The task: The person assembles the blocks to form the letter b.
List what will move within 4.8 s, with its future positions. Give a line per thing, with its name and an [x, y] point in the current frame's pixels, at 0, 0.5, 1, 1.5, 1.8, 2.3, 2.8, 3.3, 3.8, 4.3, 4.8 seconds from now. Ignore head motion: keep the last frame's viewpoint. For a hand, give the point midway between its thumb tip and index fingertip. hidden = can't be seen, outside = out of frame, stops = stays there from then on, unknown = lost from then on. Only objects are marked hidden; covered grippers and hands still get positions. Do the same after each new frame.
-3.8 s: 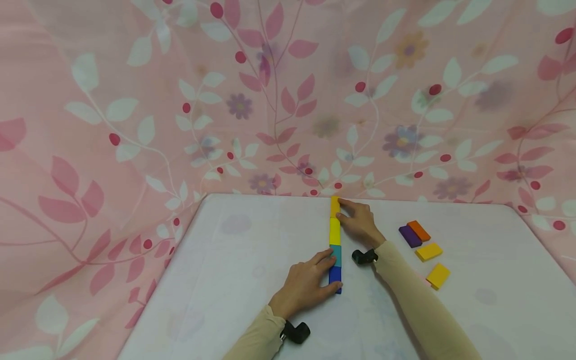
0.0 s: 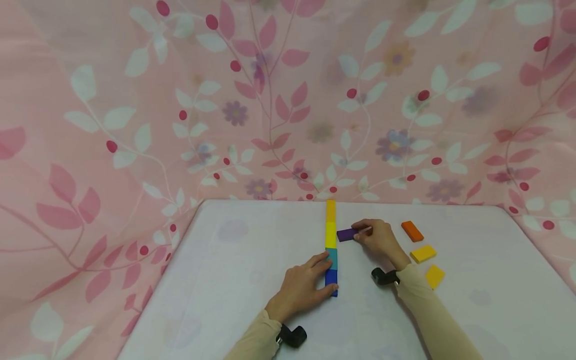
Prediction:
orange block: [412, 231] [412, 231] [411, 230] [410, 229] [402, 229] [396, 237] [391, 238] [384, 237] [377, 237] stops
right hand: [353, 232] [352, 231] [386, 219] [409, 232] [402, 232] [399, 238] [395, 237] [385, 238] [379, 239] stops

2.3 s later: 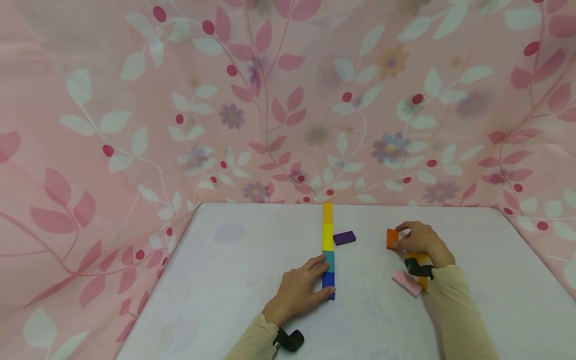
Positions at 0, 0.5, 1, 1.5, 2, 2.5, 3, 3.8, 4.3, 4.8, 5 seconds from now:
orange block: [392, 239] [388, 239] [380, 239] [374, 239] stops
yellow block: [418, 257] [418, 257] [418, 257] [418, 257] [418, 257] [418, 257] [418, 257] [418, 255] [415, 255] [397, 254] [391, 251]
right hand: [395, 240] [392, 239] [382, 240] [375, 241] [378, 243] [376, 243] [389, 239] [401, 251] [406, 257] [389, 255] [383, 251]

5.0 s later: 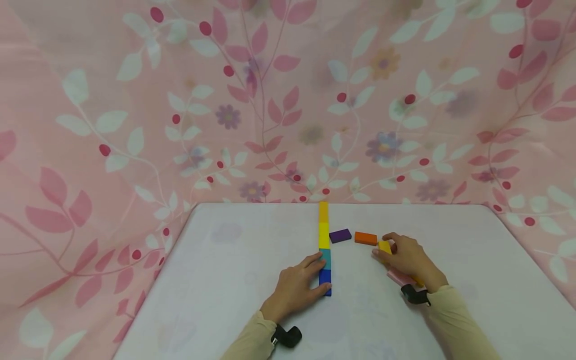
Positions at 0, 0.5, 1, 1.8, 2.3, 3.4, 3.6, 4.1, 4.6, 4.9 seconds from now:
right hand: [378, 248] [371, 241] [367, 239] [370, 240] [369, 239] [377, 242] [389, 251] [396, 272] [390, 272] [384, 274]

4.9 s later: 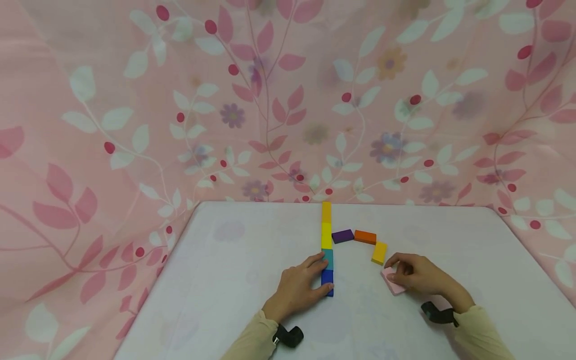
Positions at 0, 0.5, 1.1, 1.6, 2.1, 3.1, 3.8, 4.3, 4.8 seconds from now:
pink block: [392, 280] [384, 282] [381, 280] [384, 280] [384, 280] [352, 281] [346, 282] stops
right hand: [387, 275] [384, 278] [384, 278] [385, 276] [384, 277] [352, 281] [346, 281] [398, 261] [422, 277]

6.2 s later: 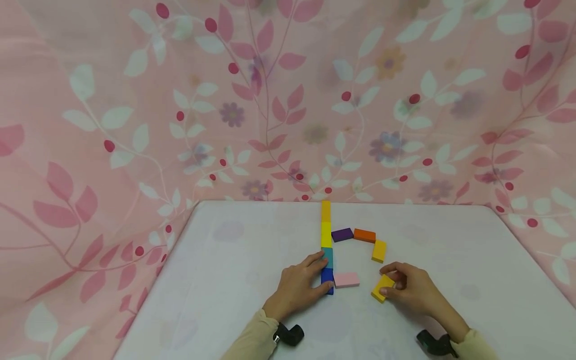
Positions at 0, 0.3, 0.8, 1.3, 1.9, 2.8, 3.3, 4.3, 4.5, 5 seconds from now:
yellow block: [383, 288] [382, 288] [374, 282] [370, 278] stops
right hand: [380, 285] [378, 283] [371, 279] [368, 275] [368, 276] [369, 275] [369, 276] [379, 263] [381, 252] [385, 246]

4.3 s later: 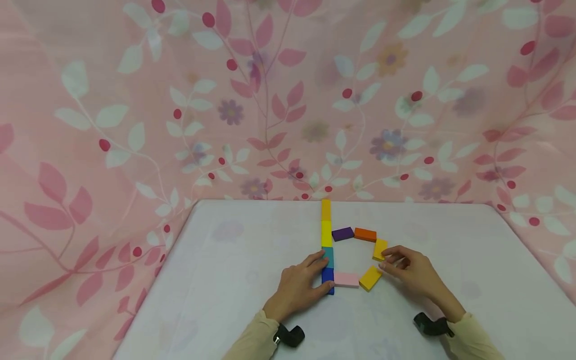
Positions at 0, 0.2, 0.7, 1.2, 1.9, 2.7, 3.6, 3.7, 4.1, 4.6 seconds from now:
right hand: [380, 262] [382, 251] [386, 245] [382, 250] [380, 254] [379, 230] [371, 235] stops

